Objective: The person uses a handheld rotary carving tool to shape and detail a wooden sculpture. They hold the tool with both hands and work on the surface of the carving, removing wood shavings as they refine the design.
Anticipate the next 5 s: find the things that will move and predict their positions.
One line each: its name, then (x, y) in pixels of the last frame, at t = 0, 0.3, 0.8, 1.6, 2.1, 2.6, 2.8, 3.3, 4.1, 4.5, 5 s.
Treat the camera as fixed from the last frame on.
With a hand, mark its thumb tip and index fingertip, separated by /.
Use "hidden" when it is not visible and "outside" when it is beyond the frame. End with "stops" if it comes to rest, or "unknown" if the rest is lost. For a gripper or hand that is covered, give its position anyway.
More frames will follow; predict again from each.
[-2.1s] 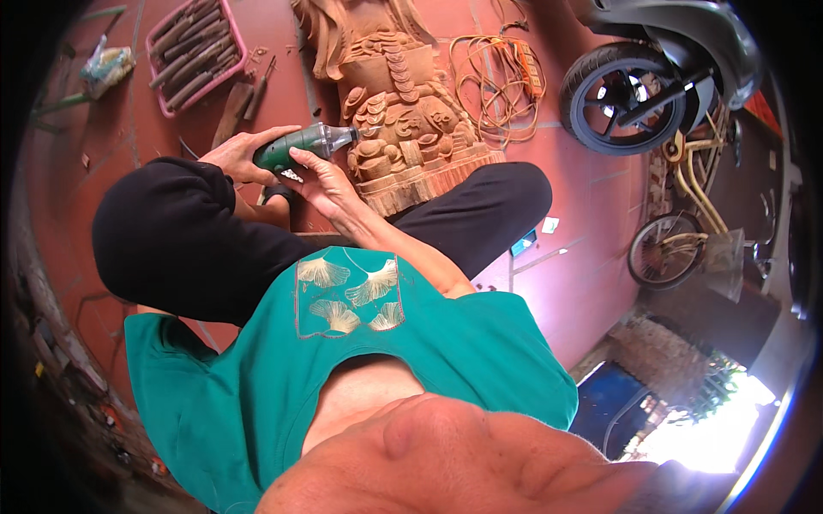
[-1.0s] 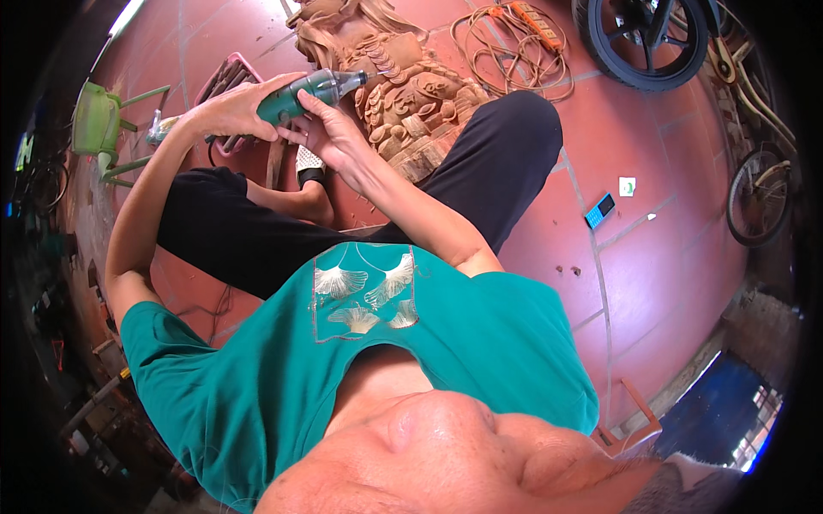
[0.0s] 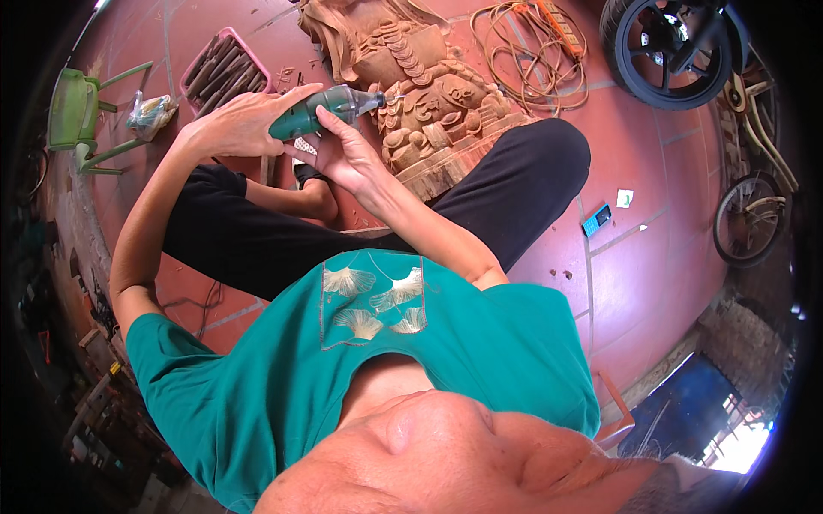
green rotary carving tool: (321, 111) (319, 100) (309, 66) (323, 64) stops
left hand: (298, 157)/(316, 85) (293, 137)/(322, 69) (287, 107)/(305, 41) (308, 106)/(321, 41) (311, 105)/(315, 45) (311, 105)/(318, 44) (314, 105)/(318, 44) (312, 108)/(319, 47) (313, 106)/(320, 47) (311, 107)/(321, 45) (312, 105)/(326, 44)
right hand: (318, 110)/(308, 101) (318, 95)/(308, 87) (308, 59)/(299, 58) (326, 56)/(312, 58) (324, 58)/(311, 60) (323, 59)/(310, 58) (322, 61)/(308, 60) (322, 62)/(308, 62) (323, 64)/(310, 61) stops

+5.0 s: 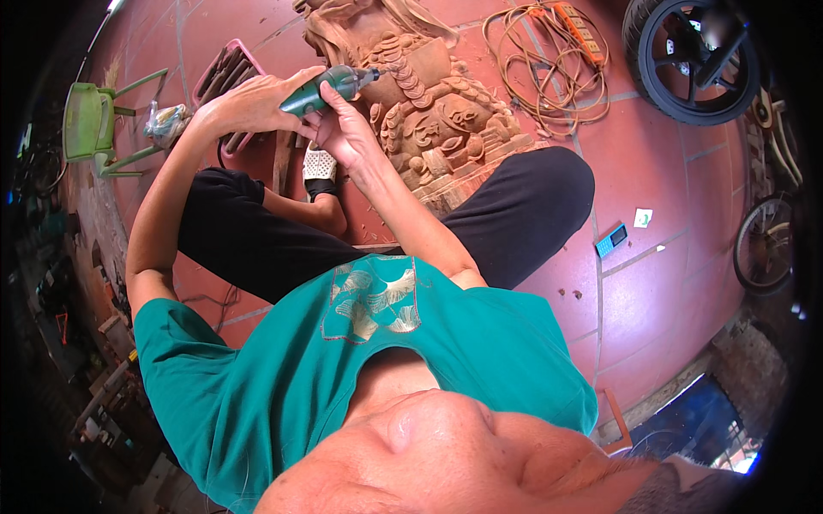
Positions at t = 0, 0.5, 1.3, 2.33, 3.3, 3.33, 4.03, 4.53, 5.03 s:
green rotary carving tool: (324, 91) (330, 86) (335, 80) (352, 76) (351, 81) (348, 81) (327, 81) (315, 84) (321, 78)
left hand: (309, 133)/(322, 66) (312, 127)/(326, 61) (321, 118)/(329, 55) (325, 134)/(349, 56) (314, 123)/(356, 58) (313, 123)/(356, 58) (298, 119)/(328, 53) (302, 127)/(316, 57) (306, 119)/(323, 55)
right hand: (322, 83)/(315, 79) (327, 80)/(318, 78) (336, 72)/(322, 71) (349, 73)/(340, 67) (352, 70)/(341, 64) (351, 72)/(340, 65) (332, 73)/(319, 68) (320, 74)/(310, 69) (328, 67)/(316, 64)

